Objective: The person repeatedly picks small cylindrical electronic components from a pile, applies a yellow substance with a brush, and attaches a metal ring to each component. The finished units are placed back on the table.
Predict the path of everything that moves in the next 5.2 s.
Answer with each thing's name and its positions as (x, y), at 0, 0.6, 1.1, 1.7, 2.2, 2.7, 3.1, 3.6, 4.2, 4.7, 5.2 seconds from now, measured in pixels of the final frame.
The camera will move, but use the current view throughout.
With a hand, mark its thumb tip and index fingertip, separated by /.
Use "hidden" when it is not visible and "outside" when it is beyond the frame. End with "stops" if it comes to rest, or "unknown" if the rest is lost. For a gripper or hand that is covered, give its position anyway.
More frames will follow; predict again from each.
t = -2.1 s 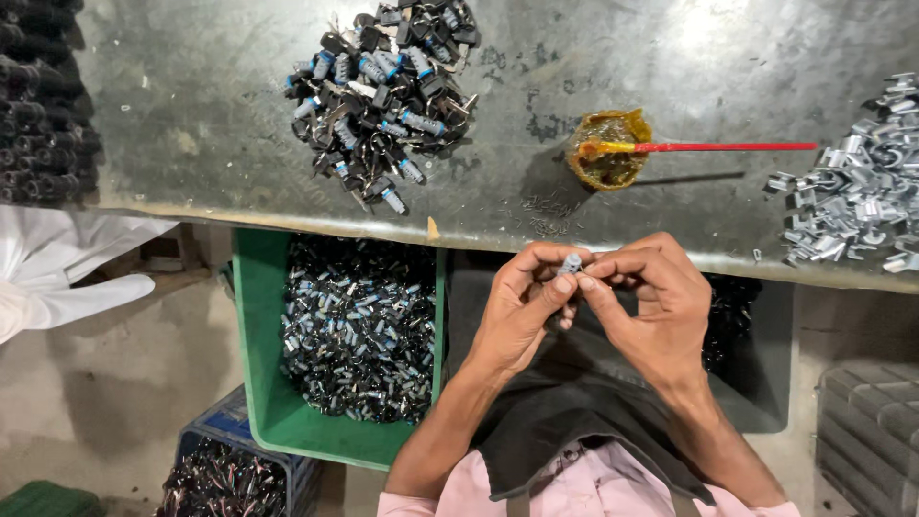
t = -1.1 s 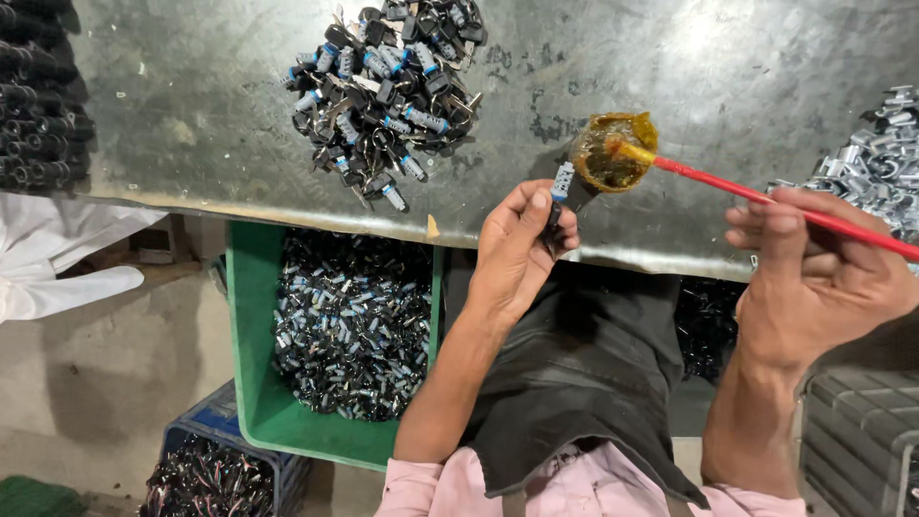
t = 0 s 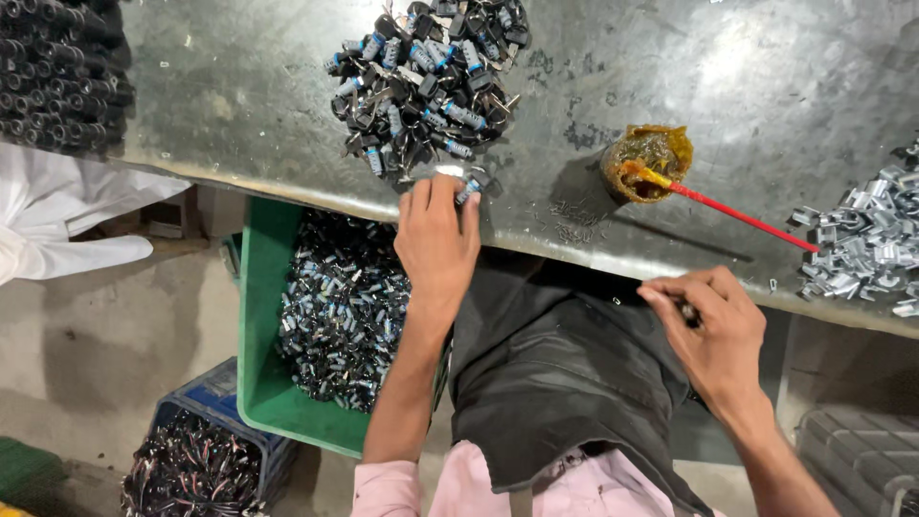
red-handled brush: (722, 208) (722, 208) (722, 208) (773, 237) (737, 161) (737, 161) (737, 161) (737, 161) (737, 161) (788, 205) (764, 217)
grey and blue lock cylinder with keys: (465, 191) (559, 272) (572, 285) (585, 215) hidden hidden hidden hidden hidden hidden hidden
grey and blue lock cylinder with keys: (454, 146) (454, 146) (454, 146) (454, 146) (454, 146) (429, 181) (572, 269) (571, 276) (577, 285) (593, 202) (585, 216)
left hand: (470, 189)/(450, 185) (547, 284)/(561, 266) (554, 291)/(577, 273) (561, 218)/(581, 213) (430, 250)/(435, 233) (438, 189)/(438, 176) (558, 286)/(565, 263) (559, 289)/(574, 272) (556, 296)/(575, 276) (568, 211)/(584, 207) (565, 216)/(583, 209)
right hand: (650, 295)/(654, 284) (574, 290)/(587, 280) (640, 292)/(654, 237) (771, 221)/(762, 221) (686, 251)/(694, 219) (663, 293)/(666, 273) (585, 287)/(599, 279) (589, 292)/(601, 281) (678, 266)/(673, 213) (826, 223)/(818, 222) (804, 224)/(787, 226)

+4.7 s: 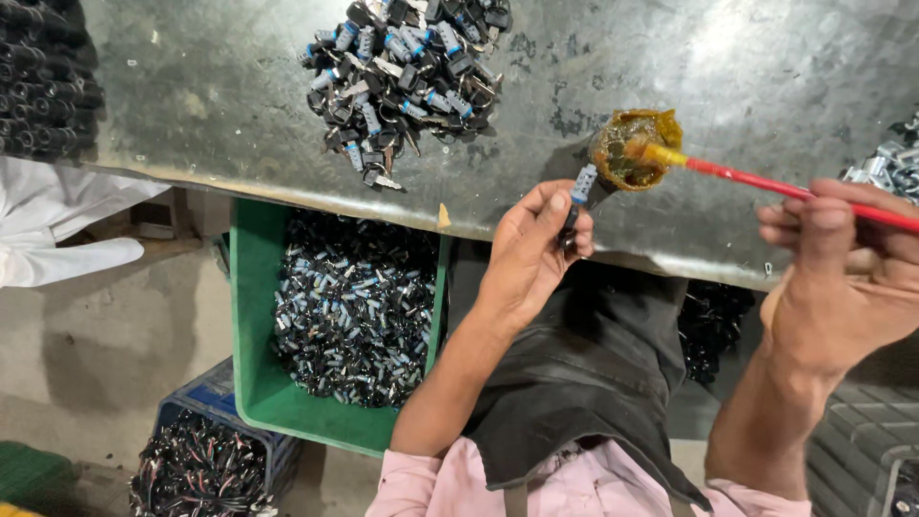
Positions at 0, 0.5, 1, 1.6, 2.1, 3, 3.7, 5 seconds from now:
red-handled brush: (783, 188) (758, 202) (713, 179) stops
grey and blue lock cylinder with keys: (353, 154) (353, 154) (353, 154) (353, 154) (464, 155) hidden hidden hidden
left hand: (557, 201)/(575, 196) (554, 207)/(573, 198) (369, 178)/(344, 173) (495, 184)/(478, 155) (473, 178)/(471, 152) outside outside (516, 277)/(530, 270)
right hand: (822, 205)/(814, 204) (799, 206)/(782, 209) (593, 233)/(590, 196) (649, 281)/(650, 256) (638, 287)/(647, 279) (870, 206)/(842, 195) (811, 79)/(823, 55) (548, 288)/(558, 280)

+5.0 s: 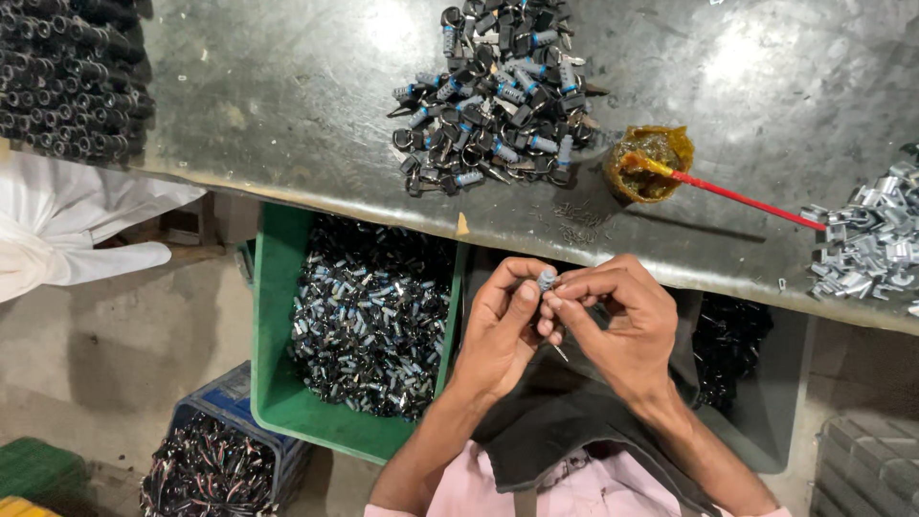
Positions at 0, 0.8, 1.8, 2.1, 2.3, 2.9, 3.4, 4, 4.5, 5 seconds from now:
red-handled brush: (725, 192) (725, 192) (782, 206) (733, 186) stops
grey and blue lock cylinder with keys: (546, 280) (566, 293) (593, 219) (455, 317) hidden hidden hidden hidden hidden hidden
black-headed keys on a ring: hidden hidden hidden hidden hidden (385, 199) (596, 284) hidden hidden hidden
grey and blue lock cylinder with keys: hidden hidden hidden hidden hidden hidden hidden (391, 94) (368, 154) (552, 276)
left hand: (529, 285)/(544, 279) (547, 291)/(568, 285) (568, 220)/(586, 215) (428, 320)/(438, 304) (396, 234)/(393, 206) (381, 201)/(371, 180) (509, 221)/(516, 215) (393, 98)/(390, 79) (358, 120)/(386, 123) (593, 282)/(595, 279)
right hand: (561, 296)/(571, 289) (579, 304)/(596, 282) (797, 200)/(784, 191) (655, 261)/(648, 236) (622, 250)/(614, 218) (652, 291)/(654, 268) (633, 297)/(623, 295) (822, 177)/(844, 153) (793, 219)/(797, 200) (604, 298)/(618, 288)

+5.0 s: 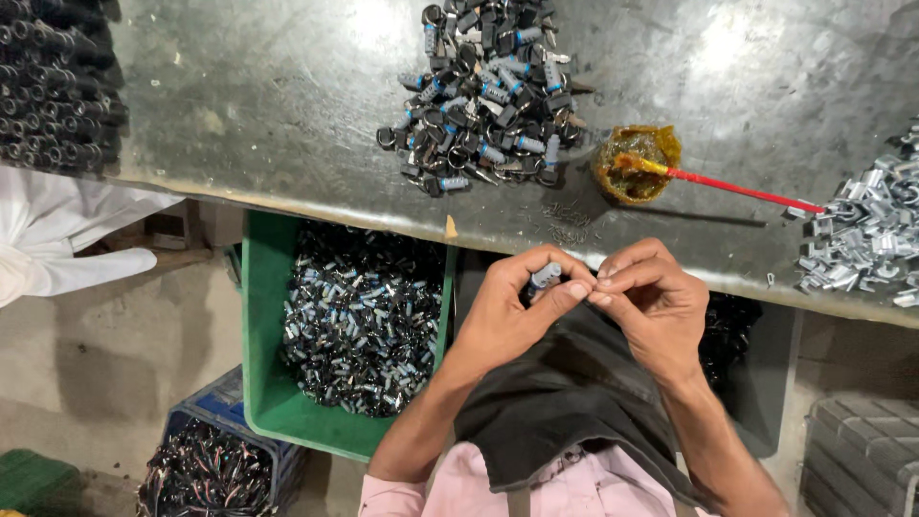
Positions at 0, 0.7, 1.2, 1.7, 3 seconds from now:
red-handled brush: (721, 185) (721, 185) (721, 185) (721, 185) (765, 215)
grey and blue lock cylinder with keys: (543, 277) (490, 225) (527, 280) (544, 285) (585, 207)
left hand: (584, 283)/(586, 280) (502, 231)/(502, 212) (532, 289)/(516, 272) (544, 295)/(527, 283) (585, 217)/(570, 210)
right hand: (596, 297)/(610, 287) (566, 282)/(578, 279) (549, 293)/(562, 284) (560, 296)/(572, 286) (769, 201)/(762, 197)

